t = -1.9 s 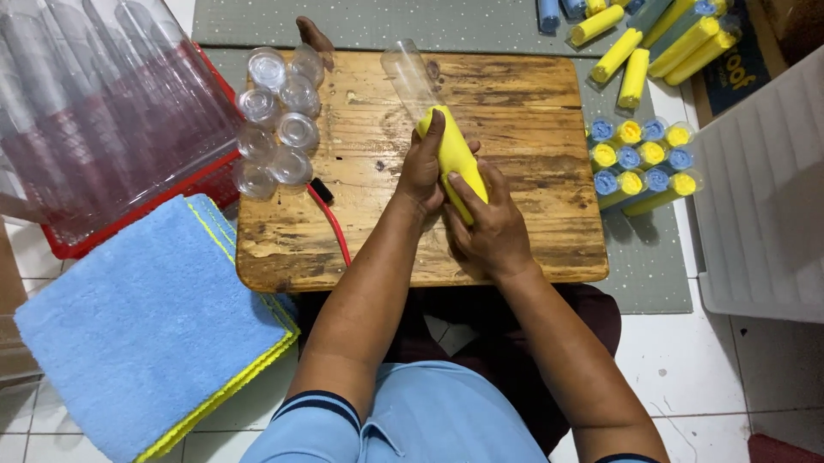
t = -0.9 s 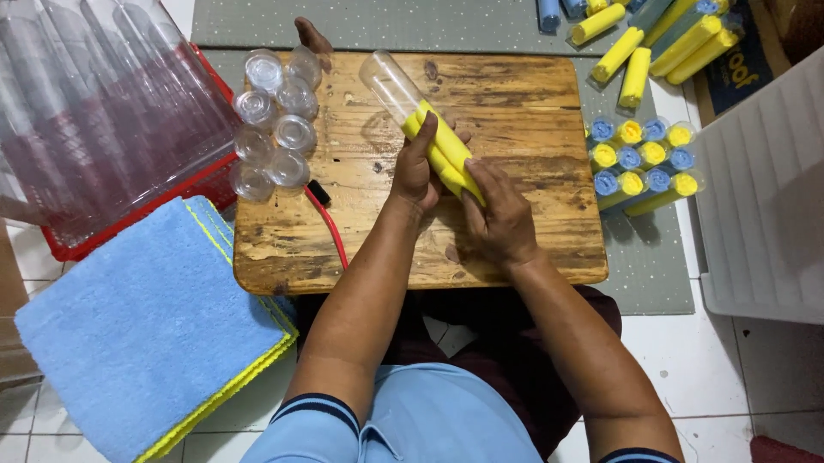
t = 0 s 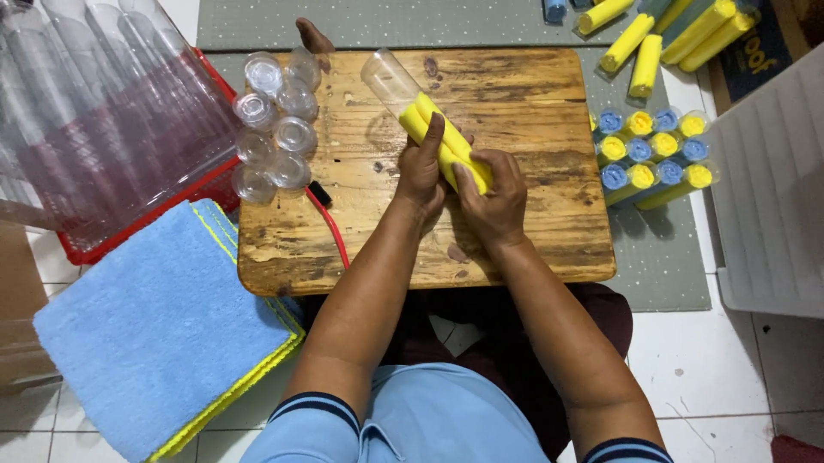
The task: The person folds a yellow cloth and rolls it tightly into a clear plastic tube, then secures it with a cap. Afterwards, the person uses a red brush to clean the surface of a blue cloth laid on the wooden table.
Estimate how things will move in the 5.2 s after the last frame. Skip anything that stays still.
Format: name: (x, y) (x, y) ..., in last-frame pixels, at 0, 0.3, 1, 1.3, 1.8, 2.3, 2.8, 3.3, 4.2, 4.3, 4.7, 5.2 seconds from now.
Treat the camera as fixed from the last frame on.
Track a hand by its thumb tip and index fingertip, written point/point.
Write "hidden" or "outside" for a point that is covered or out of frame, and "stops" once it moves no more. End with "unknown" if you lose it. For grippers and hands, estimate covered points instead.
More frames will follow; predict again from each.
rolled yellow cloth: (447, 145) (443, 148) (433, 149) (427, 147) (433, 144) (430, 143) (423, 144) (431, 142) (426, 144) (426, 144) (429, 143) (434, 145)
clear plastic tube: (420, 116) (417, 109) (408, 114) (403, 114) (412, 114) (411, 116) (404, 115) (414, 121) (408, 119) (410, 119) (413, 119) (412, 126)
left hand: (435, 121)/(433, 126) (425, 118)/(428, 118) (407, 110)/(419, 124) (404, 111)/(417, 121) (416, 117)/(429, 125) (419, 118)/(420, 122) (408, 115)/(414, 121) (427, 120)/(426, 129) (409, 115)/(421, 123) (413, 114)/(425, 124) (414, 116)/(434, 126) (408, 115)/(415, 118)
right hand: (456, 168)/(471, 157) (467, 173)/(469, 162) (443, 186)/(459, 164) (445, 187)/(454, 164) (456, 181)/(468, 161) (443, 189)/(461, 160) (456, 196)/(454, 173) (451, 186)/(472, 159) (455, 192)/(458, 173) (456, 193)/(457, 175) (448, 184)/(460, 169) (440, 192)/(459, 168)

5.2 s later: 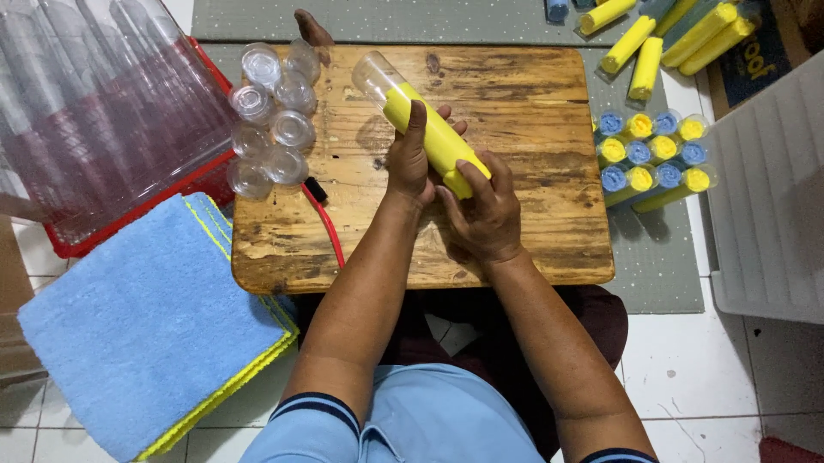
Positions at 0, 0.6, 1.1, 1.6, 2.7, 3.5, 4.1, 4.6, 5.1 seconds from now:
rolled yellow cloth: (436, 139) (434, 140) (429, 141) (436, 133) (426, 134) (415, 129) (425, 134) (448, 129) (448, 127)
clear plastic tube: (415, 118) (414, 118) (411, 120) (424, 117) (414, 118) (410, 121) (422, 123) (448, 126) (448, 124)
left hand: (411, 107)/(418, 110) (409, 104)/(408, 111) (399, 100)/(405, 109) (424, 107)/(420, 114) (413, 109)/(420, 111) (394, 106)/(412, 115) (417, 108)/(421, 116) (451, 124)/(449, 126) (448, 115)/(443, 108)
right hand: (442, 187)/(463, 163) (445, 186)/(466, 157) (456, 180)/(465, 168) (462, 170)/(480, 163) (461, 184)/(467, 175) (448, 187)/(459, 171) (453, 189)/(461, 165) (469, 189)/(463, 164) (467, 191)/(462, 164)

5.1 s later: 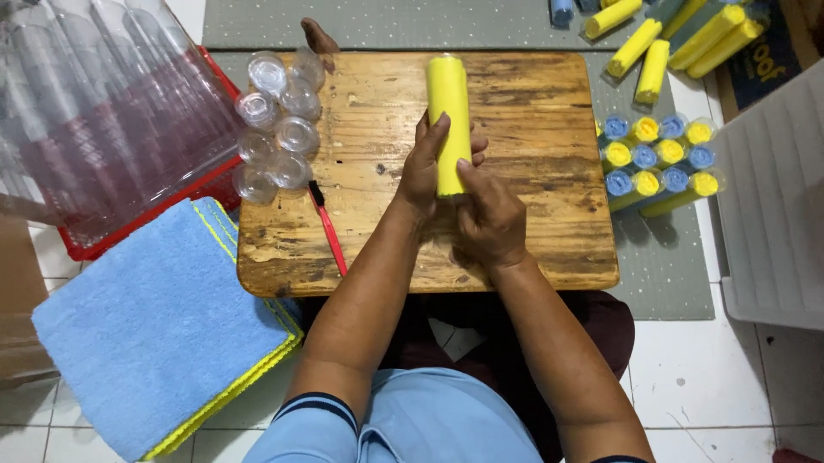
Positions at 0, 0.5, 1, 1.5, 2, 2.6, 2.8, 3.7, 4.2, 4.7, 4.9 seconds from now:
rolled yellow cloth: (449, 126) (481, 120) (456, 128) stops
clear plastic tube: (449, 123) (481, 120) (455, 128) stops
clear plastic cap: (255, 184) (255, 184) (255, 184) (255, 184) (255, 184) (258, 187) (259, 188) (249, 190) (310, 178) (436, 166) (512, 93)
left hand: (448, 114)/(443, 107) (408, 103)/(394, 87) (294, 201)/(253, 176) (261, 203)/(204, 173) (273, 209)/(230, 180) (269, 214)/(237, 182) (268, 211)/(238, 183) (258, 202)/(213, 172) (283, 201)/(286, 190) (415, 177)/(419, 161) (423, 133)/(422, 89)
right hand: (468, 190)/(462, 163) (519, 112)/(503, 91) (462, 87)/(465, 88) (456, 73)/(466, 55) (275, 197)/(264, 197) (259, 198)/(268, 202) (261, 198)/(270, 202) (258, 180)/(260, 178) (308, 191)/(313, 169) (422, 177)/(442, 135) (489, 118)/(513, 67)

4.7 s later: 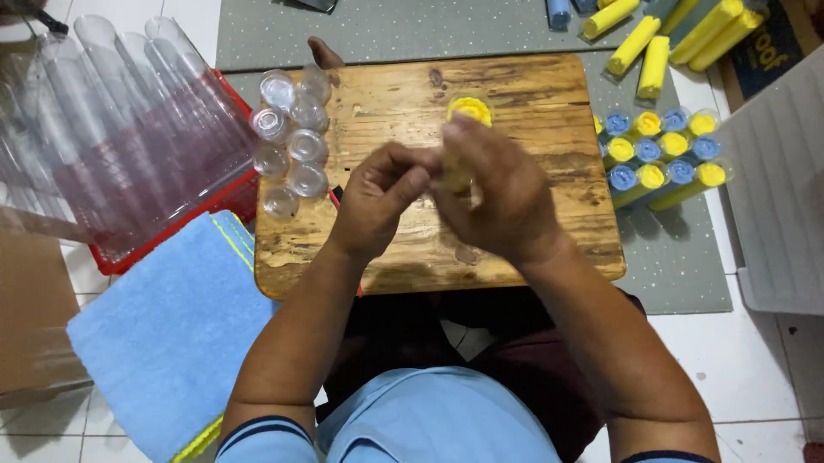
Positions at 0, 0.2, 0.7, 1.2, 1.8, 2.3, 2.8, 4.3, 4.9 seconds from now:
rolled yellow cloth: (463, 135) (463, 135) (436, 146) (438, 139) (441, 148) (452, 156) (459, 149) (449, 155) (457, 163)
clear plastic tube: (463, 135) (463, 135) (437, 146) (442, 139) (444, 148) (452, 156) (458, 149) (448, 155) (457, 163)
clear plastic cap: (444, 161) (514, 87) (451, 101) (455, 105) (449, 114) (457, 118) (464, 121) (457, 124) (468, 136)
left hand: (424, 170)/(428, 155) (429, 129)/(427, 88) (424, 124)/(440, 95) (425, 130)/(436, 97) (427, 121)/(457, 100) (433, 125)/(450, 100) (440, 133)/(442, 112) (428, 125)/(439, 110) (450, 128)/(459, 117)
right hand: (432, 170)/(450, 126) (493, 110)/(513, 61) (438, 130)/(438, 87) (440, 132)/(442, 92) (443, 140)/(440, 96) (451, 142)/(444, 98) (451, 143)/(444, 95) (443, 149)/(435, 102) (454, 165)/(458, 110)

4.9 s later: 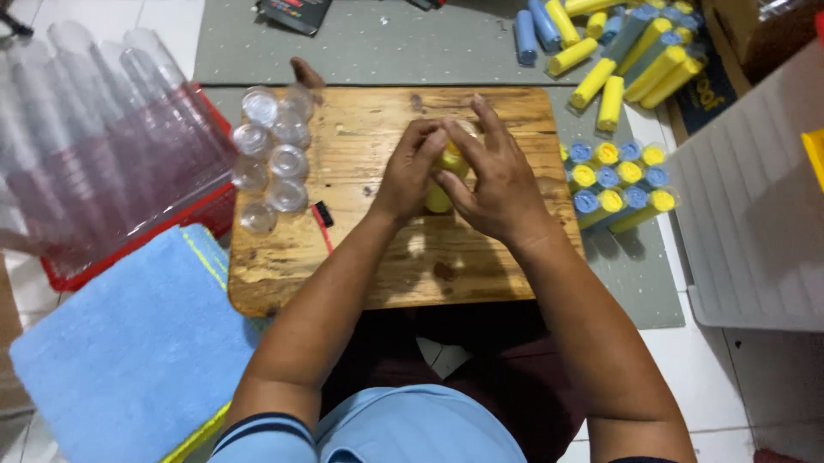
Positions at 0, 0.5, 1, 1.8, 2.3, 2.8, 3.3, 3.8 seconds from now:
rolled yellow cloth: (445, 172) (649, 161) (567, 221) (538, 219) (543, 222) (529, 208) (529, 208) hidden
clear plastic tube: (445, 172) (649, 161) (567, 221) (538, 219) (543, 222) (529, 208) (529, 208) hidden
clear plastic cap: (456, 145) (677, 158) (571, 213) (537, 216) (543, 218) (528, 207) (528, 207) hidden
blue cloth: (135, 350) (135, 350) (135, 350) (135, 350) (135, 350) (135, 350) (135, 350) (75, 339)
left hand: (440, 136)/(448, 127) (624, 158)/(627, 141) (576, 197)/(567, 186) (532, 199)/(522, 187) (544, 198)/(536, 184) (515, 205)/(513, 181) (128, 373)/(112, 369) (167, 391)/(155, 377)
right hand: (442, 172)/(447, 120) (652, 182)/(718, 112) (579, 229)/(592, 183) (541, 218)/(555, 195) (549, 221)/(561, 200) (554, 203)/(568, 186) (261, 292)/(250, 287) (185, 355)/(198, 355)

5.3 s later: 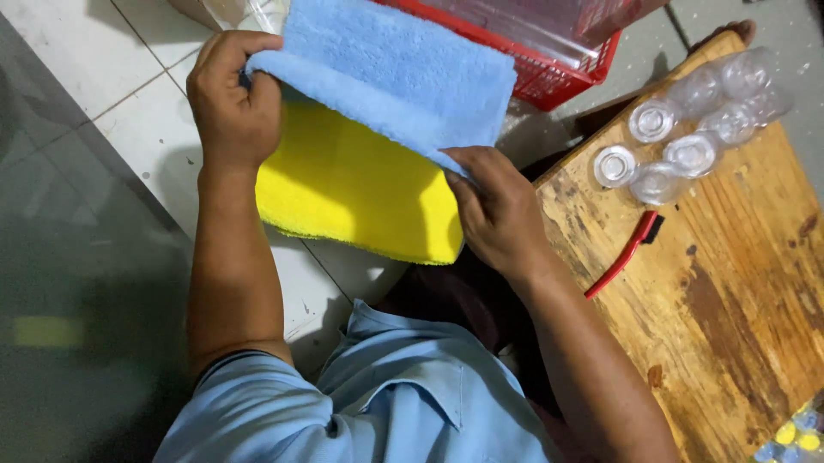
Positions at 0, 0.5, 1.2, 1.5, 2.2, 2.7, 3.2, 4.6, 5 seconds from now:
blue cloth: (386, 90) (687, 314) (763, 413) (675, 337) (717, 340) (727, 344) (745, 360) (722, 338) (719, 331)
red brush with black bristles: (627, 255) (627, 255) (627, 255) (627, 255) (627, 255) (627, 255) (641, 266) (655, 403) outside
left hand: (259, 70)/(278, 49) (620, 200)/(691, 118) outside (789, 242)/(784, 222) (638, 367)/(668, 333) (632, 348)/(632, 341) (608, 309)/(588, 289) (639, 349)/(629, 338) (631, 349)/(646, 335)

